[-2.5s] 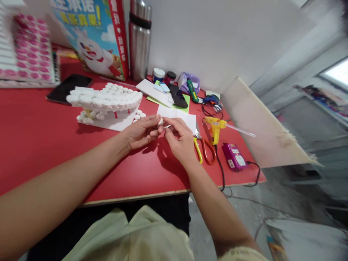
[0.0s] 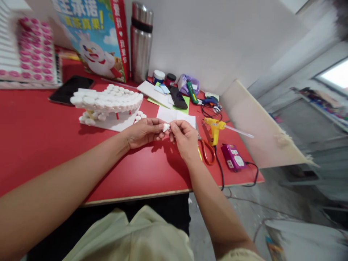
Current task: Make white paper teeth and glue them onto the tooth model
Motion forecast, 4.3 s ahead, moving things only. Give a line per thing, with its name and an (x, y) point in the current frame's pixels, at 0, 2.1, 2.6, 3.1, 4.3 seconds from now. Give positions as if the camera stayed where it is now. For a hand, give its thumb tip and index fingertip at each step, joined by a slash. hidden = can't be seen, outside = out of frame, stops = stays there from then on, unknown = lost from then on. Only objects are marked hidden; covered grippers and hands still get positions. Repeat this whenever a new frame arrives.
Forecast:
yellow hot glue gun: (215, 127) (199, 137) (198, 136) hidden (197, 137)
right hand: (171, 122)/(170, 127) (191, 140)/(190, 154) (190, 139)/(189, 153) unknown

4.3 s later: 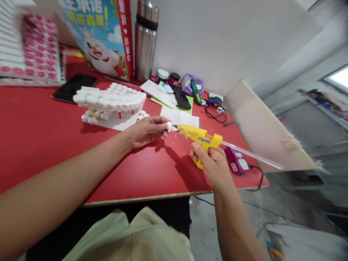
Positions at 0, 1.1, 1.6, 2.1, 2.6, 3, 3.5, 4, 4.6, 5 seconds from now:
small white paper tooth: (170, 127) (168, 125) (166, 123) (168, 123) (168, 122) (166, 122) (168, 124) (166, 126) (168, 124) (165, 121)
yellow hot glue gun: (202, 139) (209, 137) (221, 129) stops
right hand: (193, 143)/(192, 157) (202, 139)/(199, 153) (213, 129)/(213, 136) (222, 144)/(218, 139) (175, 128)/(167, 115) (174, 130)/(166, 116) (175, 132)/(165, 119) (172, 135)/(163, 121) (177, 127)/(179, 135) (176, 128)/(172, 131)

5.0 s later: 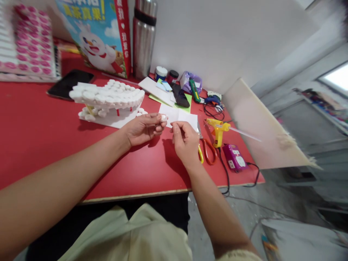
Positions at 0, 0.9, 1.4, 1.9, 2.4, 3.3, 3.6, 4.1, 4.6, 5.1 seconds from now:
small white paper tooth: (164, 118) (165, 119) (168, 120) (170, 123) (174, 126) (172, 128) (172, 124) stops
scissors with yellow and red handles: (203, 144) (199, 141) (201, 149) (201, 152) (185, 149) (187, 148) (203, 142) (199, 138) (203, 141) (203, 141)
left hand: (167, 118)/(164, 121) (169, 122)/(166, 119) (171, 122)/(167, 119) (174, 124)/(168, 120) (177, 129)/(171, 125) (178, 129)/(170, 125) (174, 127)/(172, 121) (168, 124)/(169, 123) (173, 122)/(166, 127) (171, 126)/(173, 124)
right hand: (175, 125)/(171, 128) (199, 142)/(203, 140) (202, 157)/(206, 151) (189, 161)/(200, 144) (173, 160)/(186, 139) (179, 153)/(184, 142) (196, 146)/(203, 137) (195, 138)/(198, 133) (170, 124)/(171, 126) (174, 121)/(174, 126)

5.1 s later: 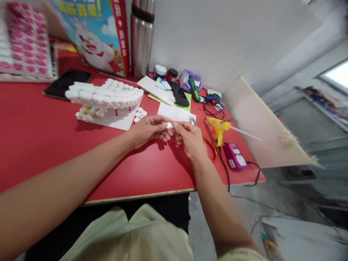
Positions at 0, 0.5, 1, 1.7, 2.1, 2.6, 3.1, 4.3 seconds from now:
small white paper tooth: (169, 125) (169, 125) (168, 126) (168, 123) (169, 125) (168, 126) (178, 118) (144, 123)
left hand: (170, 126)/(173, 123) (175, 128)/(171, 126) (173, 129)/(168, 126) (173, 125)/(170, 123) (174, 126)/(170, 124) (173, 125)/(167, 127) (180, 160)/(178, 166) (175, 146)/(169, 152)
right hand: (173, 121)/(173, 125) (166, 129)/(168, 124) (167, 129)/(165, 124) (168, 125)/(167, 122) (168, 125)/(167, 124) (166, 129)/(166, 124) (177, 119)/(177, 118) (174, 141)/(169, 143)

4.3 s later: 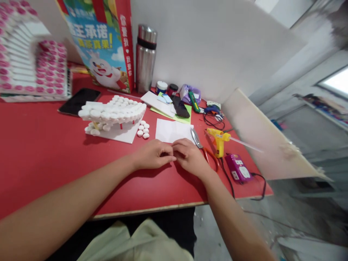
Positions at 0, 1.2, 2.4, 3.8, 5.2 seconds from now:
white tissue sheet: (174, 132) (171, 129) (171, 152) (182, 140) (179, 157)
left hand: (175, 158)/(170, 164) (176, 153)/(180, 152) (173, 149)/(170, 140) (167, 131)/(166, 128) (174, 137)/(166, 140)
right hand: (175, 153)/(170, 154) (168, 136)/(167, 138) (183, 138)/(182, 135) (193, 132)/(193, 128) (182, 132)/(182, 135)

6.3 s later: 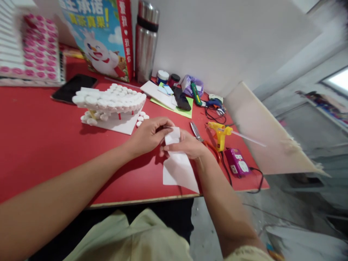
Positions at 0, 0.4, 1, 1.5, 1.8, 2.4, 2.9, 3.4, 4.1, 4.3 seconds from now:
white tissue sheet: (178, 162) (179, 137) (184, 160) (186, 150) (188, 154) (184, 151) (184, 150) (188, 152) stops
left hand: (174, 129)/(174, 132) (170, 121)/(166, 120) (180, 136)/(171, 132) (174, 126)/(172, 127) (174, 132)/(174, 133) (174, 130)/(170, 128) (178, 130)/(173, 130) (172, 132)/(171, 134) (176, 133)/(170, 134) (175, 135)/(170, 135)
right hand: (165, 148)/(162, 136) (175, 150)/(172, 149) (190, 132)/(169, 125) (168, 140)/(166, 136) (167, 142)/(170, 140) (171, 128)/(171, 138) (172, 130)/(176, 139) (175, 129)/(174, 137) (171, 133)/(177, 138) (171, 133)/(177, 138)

